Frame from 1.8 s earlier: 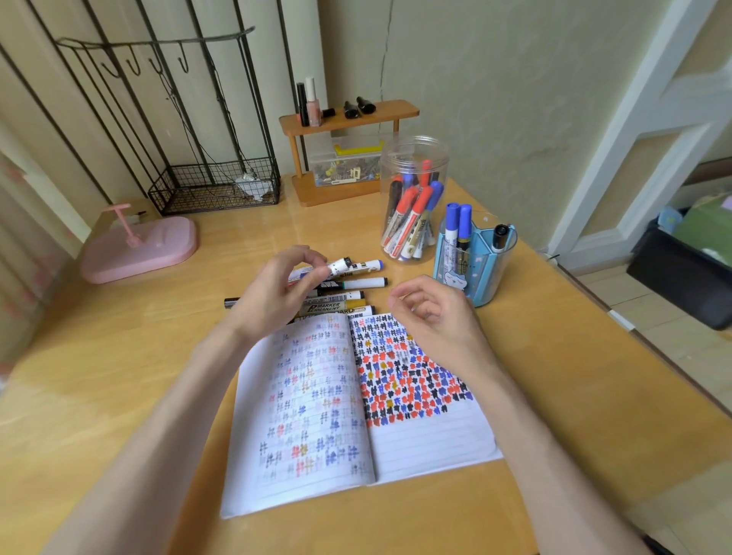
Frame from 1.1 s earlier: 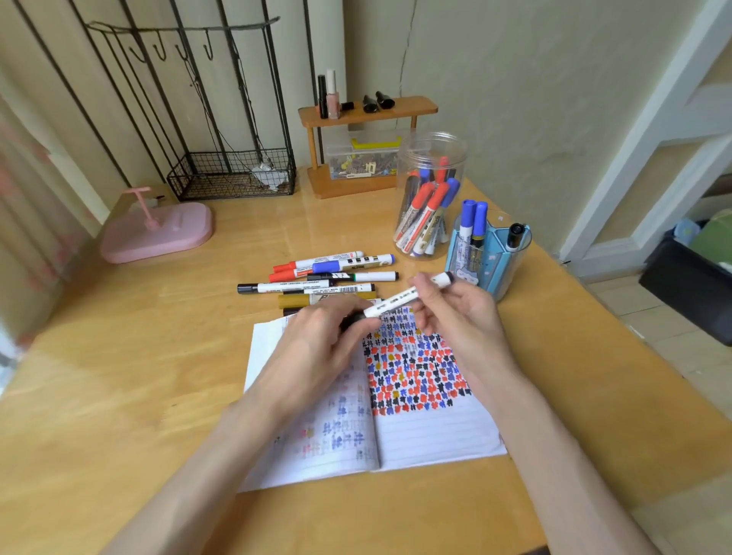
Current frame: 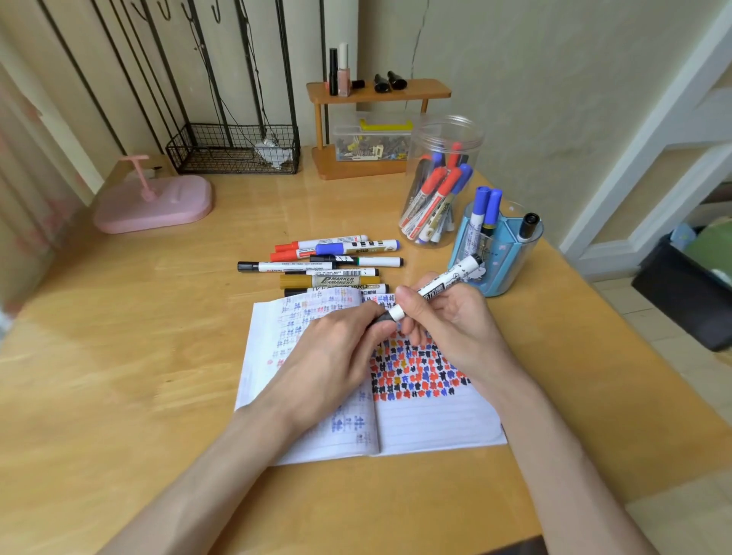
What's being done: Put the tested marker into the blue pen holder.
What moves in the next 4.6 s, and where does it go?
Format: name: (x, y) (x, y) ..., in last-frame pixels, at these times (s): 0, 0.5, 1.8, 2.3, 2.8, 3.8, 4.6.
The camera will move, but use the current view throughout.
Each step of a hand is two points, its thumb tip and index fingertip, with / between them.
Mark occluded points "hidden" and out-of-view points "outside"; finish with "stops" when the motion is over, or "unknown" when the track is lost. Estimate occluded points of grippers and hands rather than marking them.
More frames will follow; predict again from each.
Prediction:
white marker with chunky black cap: (432, 288) (422, 285) (519, 350) (518, 353) (522, 352) (497, 310) (467, 323)
left hand: (390, 320)/(381, 340) (392, 320)/(378, 322) (397, 345)/(393, 339) (395, 343)/(392, 333) stops
right hand: (399, 292)/(401, 315) (397, 290)/(398, 309) (473, 357)/(480, 363) (473, 361)/(483, 368) (477, 360)/(485, 369) (470, 302)/(457, 310) (440, 319)/(441, 322)

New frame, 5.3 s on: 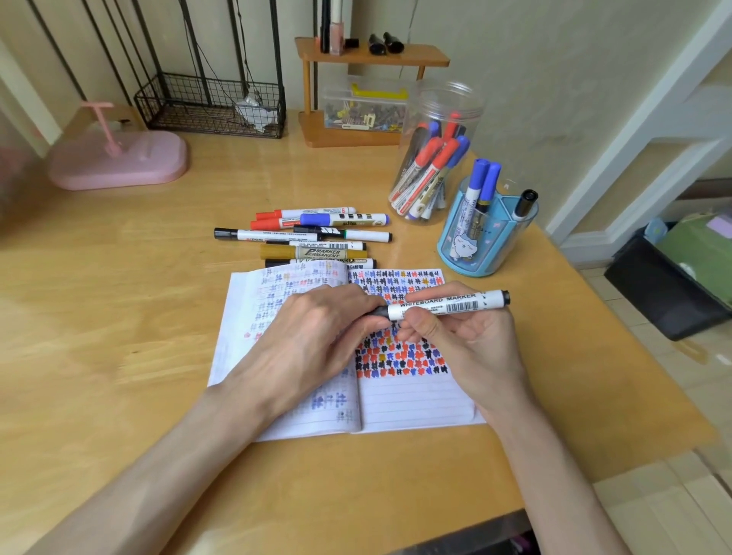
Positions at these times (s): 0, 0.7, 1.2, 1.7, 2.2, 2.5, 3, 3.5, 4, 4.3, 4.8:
white marker with chunky black cap: (440, 306) (435, 264) (433, 284) (595, 210) (557, 187) (521, 187) stops
black-capped WHITEBOARD marker: (320, 262) (320, 262) (320, 262) (320, 262) (320, 262) (320, 262) (320, 262) (336, 259) (366, 224) (402, 251) (456, 275)
left hand: (384, 311)/(381, 310) (402, 270)/(403, 263) (423, 311)/(421, 277) (392, 310)/(402, 299) (385, 301)/(400, 295) (384, 300)/(400, 296) (325, 278)/(343, 262) (316, 290)/(334, 275) (322, 269)/(320, 239) (357, 275)/(353, 270) (390, 303)/(373, 315)
right hand: (410, 313)/(411, 303) (449, 284)/(471, 251) (431, 288)/(436, 261) (574, 207)/(590, 202) (544, 183)/(555, 176) (539, 191)/(529, 188) (528, 220)/(520, 211) (366, 267)/(373, 258) (417, 234)/(418, 230) (439, 246)/(426, 249) (426, 271)/(414, 299)

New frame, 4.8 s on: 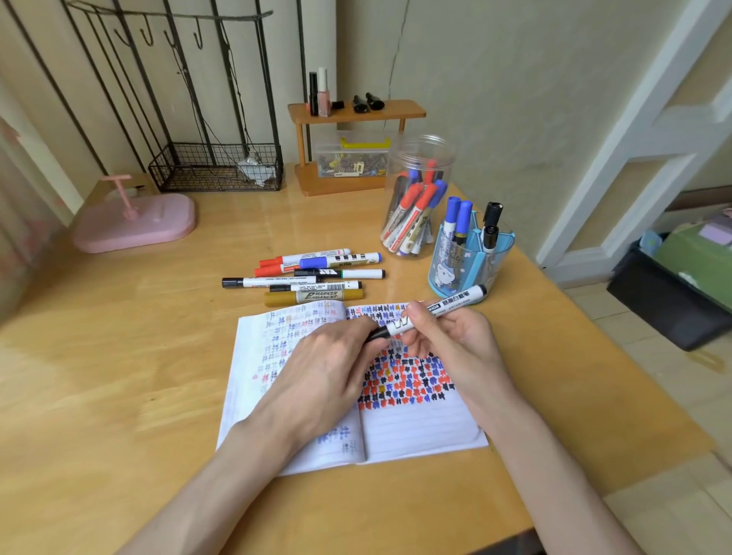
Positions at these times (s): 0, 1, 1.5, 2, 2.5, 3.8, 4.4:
black-capped WHITEBOARD marker: (428, 312) (514, 355) (510, 362) (513, 362) (518, 359) (441, 344) (439, 318)
left hand: (382, 337)/(369, 350) (383, 357)/(379, 355) (382, 355)/(378, 350) (382, 353)/(376, 353) (375, 352)/(382, 342) (384, 356)/(386, 345) (395, 346)/(392, 348)
right hand: (414, 305)/(406, 332) (473, 362)/(471, 369) (468, 372)/(469, 376) (471, 373)/(472, 378) (474, 368)/(474, 371) (420, 352)/(416, 344) (431, 326)/(422, 319)

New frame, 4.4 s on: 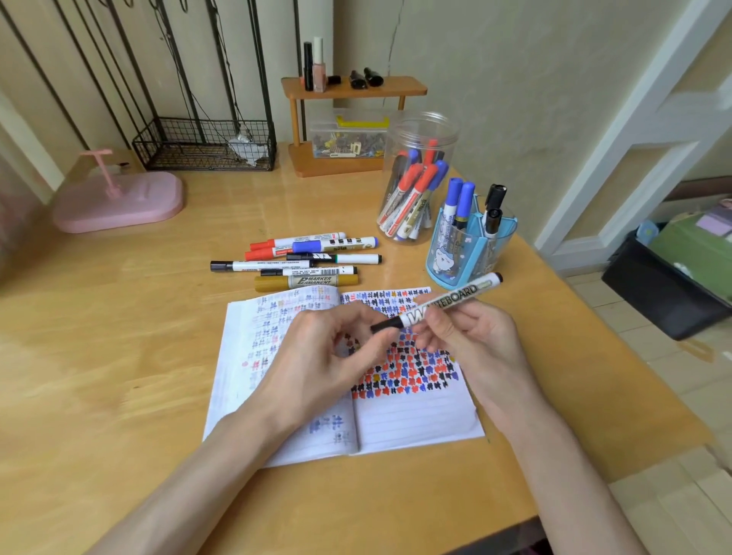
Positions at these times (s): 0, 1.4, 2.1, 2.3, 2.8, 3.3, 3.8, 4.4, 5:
black-capped WHITEBOARD marker: (438, 304) (514, 208) stops
gold permanent marker: (308, 280) (308, 280) (308, 280) (308, 280) (309, 280) (350, 267) (422, 301) (435, 320) (441, 322)
left hand: (391, 334)/(388, 335) (386, 342)/(391, 328) (385, 338)/(390, 327) (384, 335)/(390, 329) (361, 317)/(359, 334) (356, 317)/(358, 304) (380, 331)/(376, 310) (401, 342)/(389, 359) (403, 342)/(396, 342)
right hand: (429, 313)/(419, 306) (504, 213)/(513, 208) (516, 232)/(518, 188) (512, 234)/(529, 180) (342, 286)/(344, 270) (385, 267)/(389, 255) (417, 300)/(412, 299) (419, 317)/(413, 331) (431, 305)/(425, 344)

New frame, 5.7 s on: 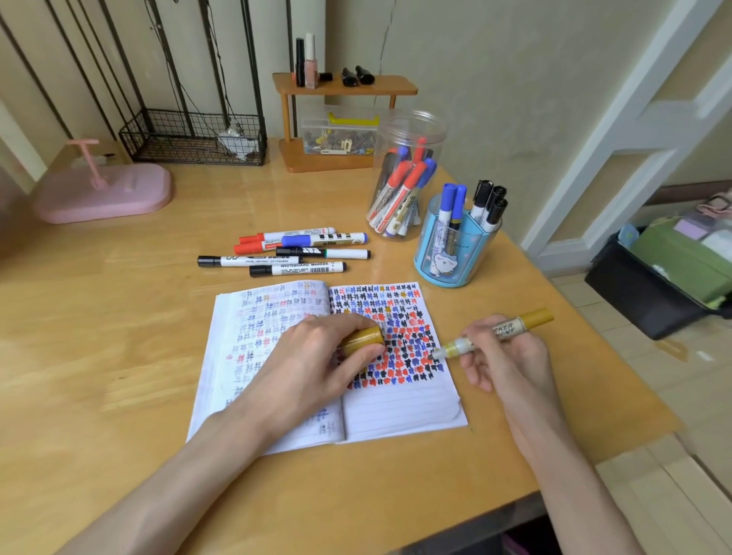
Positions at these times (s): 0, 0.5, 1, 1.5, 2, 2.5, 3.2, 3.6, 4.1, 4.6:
gold permanent marker: (494, 334) (508, 343) (499, 341) (496, 343) (495, 344) (497, 342) (505, 341) (500, 342) stops
right hand: (467, 330)/(463, 339) (472, 344)/(474, 348) (467, 334)/(472, 361) (461, 335)/(470, 365) (462, 339)/(471, 363) (463, 336)/(468, 357) (471, 334)/(475, 358) (465, 336)/(470, 356) (462, 354)/(462, 356) (462, 354)/(465, 358)

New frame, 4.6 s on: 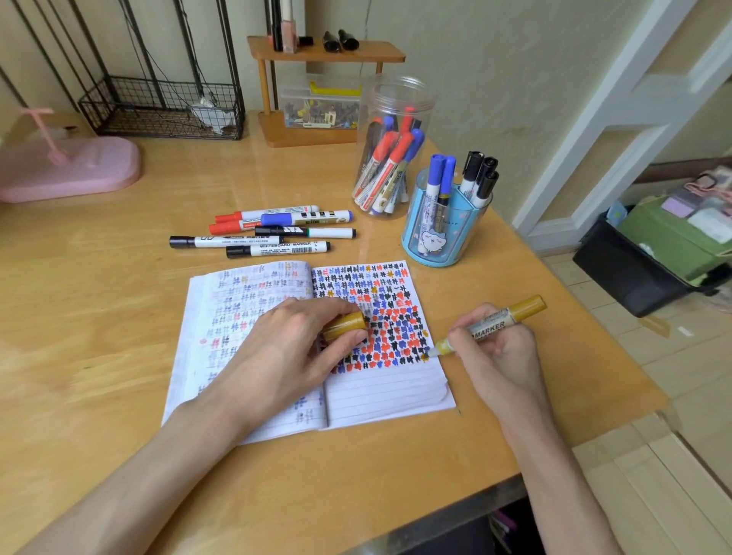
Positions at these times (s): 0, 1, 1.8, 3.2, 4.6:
gold permanent marker: (488, 326) (477, 306) (417, 325) (385, 279) (533, 179)
left hand: (365, 330)/(362, 315) (361, 333)/(361, 306) (366, 332)/(368, 311) (354, 301)/(351, 316) (348, 293)/(363, 317)
right hand: (451, 335)/(453, 339) (454, 294)/(443, 312) (418, 310)/(414, 324) (395, 293)/(407, 274) (525, 180)/(532, 187)

